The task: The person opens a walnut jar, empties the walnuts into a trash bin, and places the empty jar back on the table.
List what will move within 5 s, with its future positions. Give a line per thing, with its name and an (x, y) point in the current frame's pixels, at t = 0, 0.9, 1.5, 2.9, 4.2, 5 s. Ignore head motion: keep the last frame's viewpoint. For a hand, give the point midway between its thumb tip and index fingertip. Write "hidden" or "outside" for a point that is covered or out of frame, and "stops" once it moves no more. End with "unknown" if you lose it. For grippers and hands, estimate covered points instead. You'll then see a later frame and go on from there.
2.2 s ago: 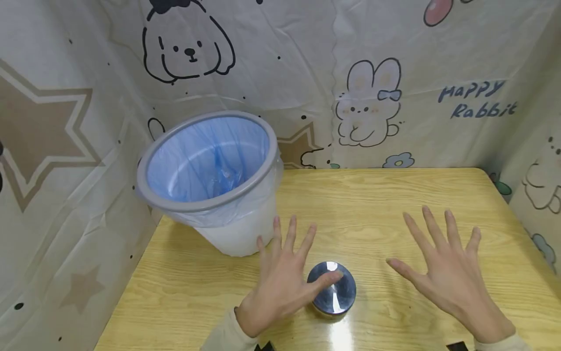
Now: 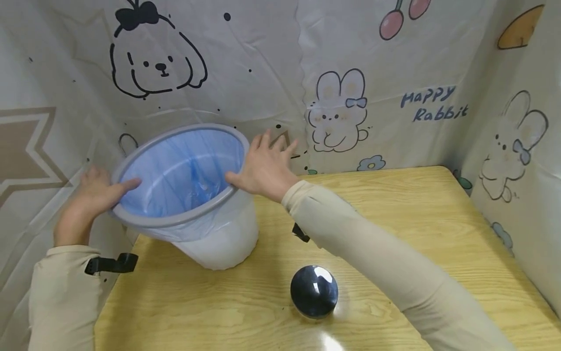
white trash bin with blue liner: (191, 195) (193, 194) (219, 187) (250, 182) (315, 173) (313, 165)
right hand: (244, 154) (249, 152) (276, 146) (303, 140) (368, 128) (367, 120)

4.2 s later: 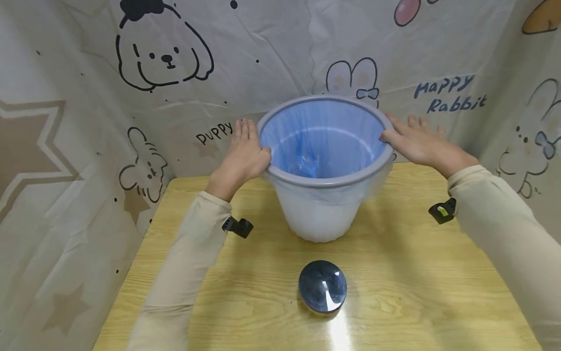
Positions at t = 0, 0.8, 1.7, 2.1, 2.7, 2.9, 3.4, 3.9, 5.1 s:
left hand: (259, 132) (259, 124) (256, 141) (253, 166) (279, 218) (287, 231) (309, 271) (320, 285) (325, 279)
right hand: (380, 121) (379, 112) (402, 117) (408, 152) (383, 219) (373, 237) (348, 269) (331, 284) (318, 285)

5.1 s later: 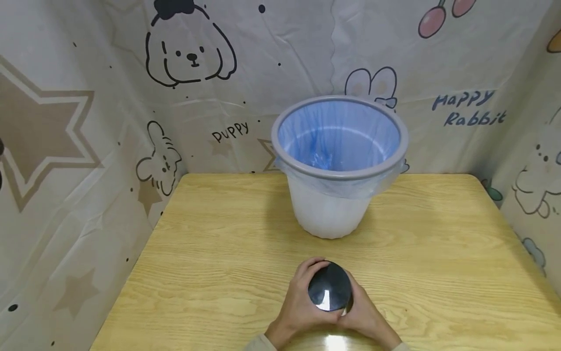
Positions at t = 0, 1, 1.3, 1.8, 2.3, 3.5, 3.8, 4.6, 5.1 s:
walnut jar with red label: (334, 293) (334, 285) (337, 284) (341, 284) (345, 284) (352, 287) (351, 289) stops
round black jar lid: (330, 287) (329, 276) (331, 274) (332, 275) (332, 277) (330, 280) (328, 282) stops
left hand: (335, 283) (335, 272) (336, 269) (337, 270) (337, 272) (337, 276) (335, 278) stops
right hand: (327, 288) (327, 278) (330, 277) (332, 278) (332, 279) (336, 280) stops

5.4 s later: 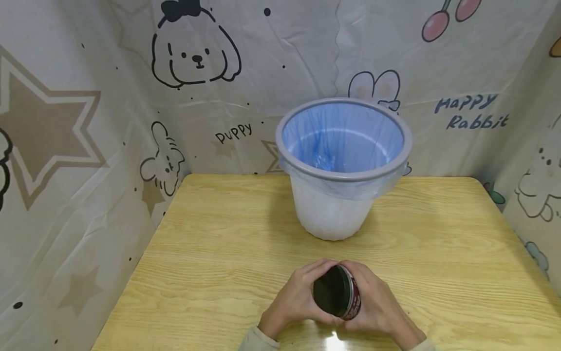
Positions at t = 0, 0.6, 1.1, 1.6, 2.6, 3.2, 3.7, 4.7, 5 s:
walnut jar with red label: (352, 295) (350, 296) (352, 292) (353, 279) (339, 272) (347, 268) (350, 270) (359, 266) (360, 269)
round black jar lid: (331, 291) (330, 293) (332, 287) (332, 274) (316, 267) (325, 262) (327, 264) (334, 261) (336, 264)
left hand: (340, 288) (340, 290) (339, 282) (340, 271) (324, 261) (330, 258) (334, 261) (336, 259) (340, 262)
right hand: (339, 288) (338, 290) (340, 285) (338, 271) (322, 263) (332, 260) (335, 262) (342, 258) (343, 261)

